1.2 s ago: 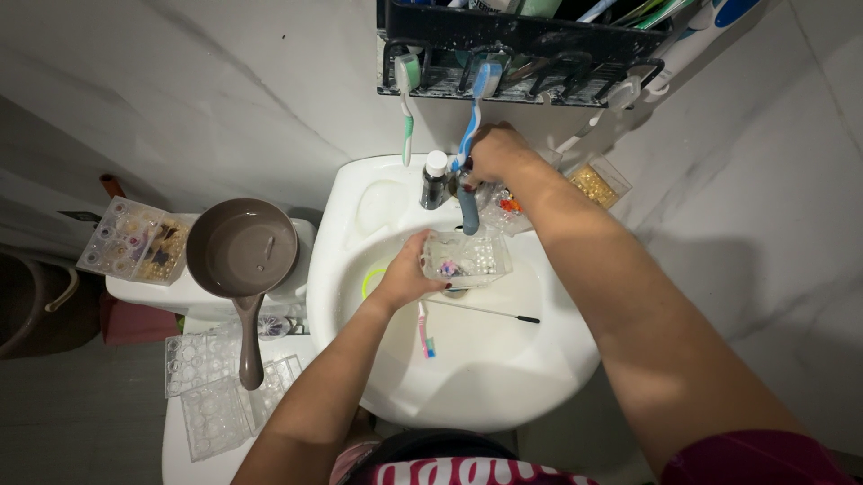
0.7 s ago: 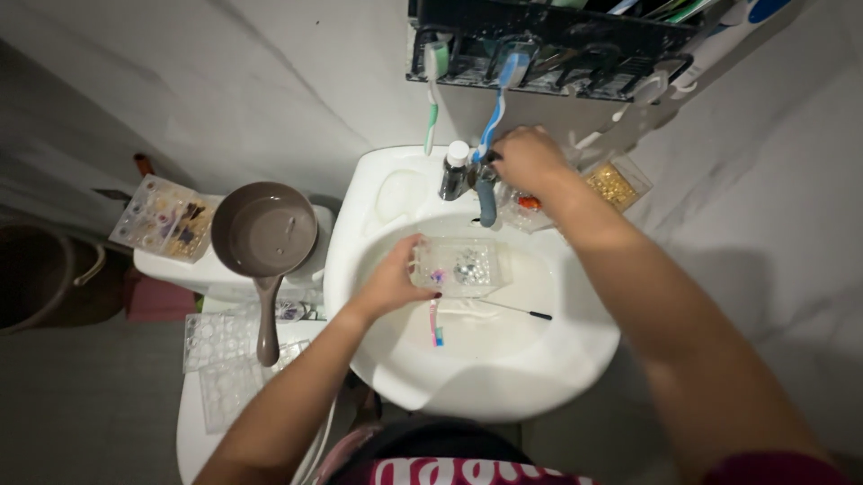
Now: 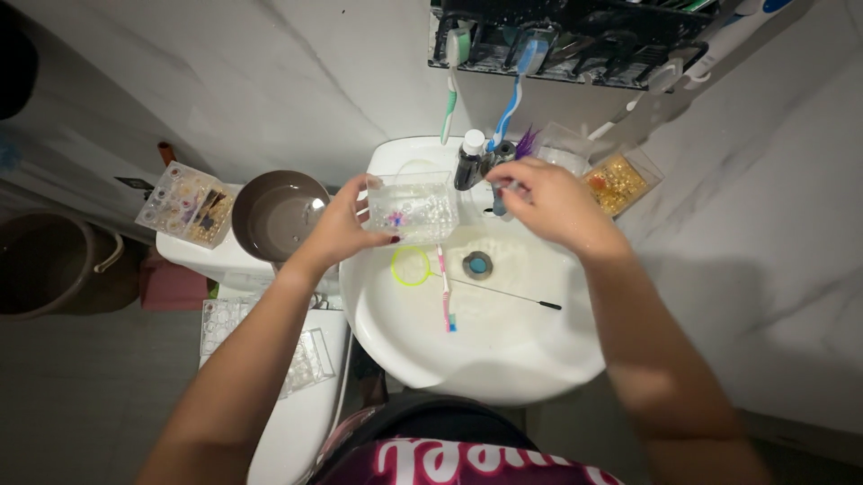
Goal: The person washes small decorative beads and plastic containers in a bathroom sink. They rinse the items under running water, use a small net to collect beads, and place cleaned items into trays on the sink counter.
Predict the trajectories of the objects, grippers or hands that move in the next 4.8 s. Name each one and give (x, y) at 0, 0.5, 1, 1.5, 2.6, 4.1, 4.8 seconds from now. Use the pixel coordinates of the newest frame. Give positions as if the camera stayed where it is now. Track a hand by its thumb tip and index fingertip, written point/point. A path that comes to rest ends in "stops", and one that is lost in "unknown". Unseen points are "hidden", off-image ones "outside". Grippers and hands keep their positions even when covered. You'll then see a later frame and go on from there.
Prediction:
clear plastic container with white beads and purple ornament: (411, 207) (410, 178) stops
clear plastic container with beads and orange ornament: (556, 156) (556, 156) (556, 187) (564, 243) (528, 251) (528, 227) (531, 226)
left hand: (396, 240)/(379, 183) (395, 211)/(377, 153) (403, 200)/(383, 149) (391, 213)/(344, 137) (480, 282)/(472, 230) (480, 264)/(477, 210) (481, 263)/(477, 210)
right hand: (508, 196)/(497, 180) (555, 231)/(568, 200) (553, 216)/(559, 213) (579, 282)/(579, 276) (526, 179)/(531, 150) (512, 165)/(500, 146) (511, 164)/(500, 146)

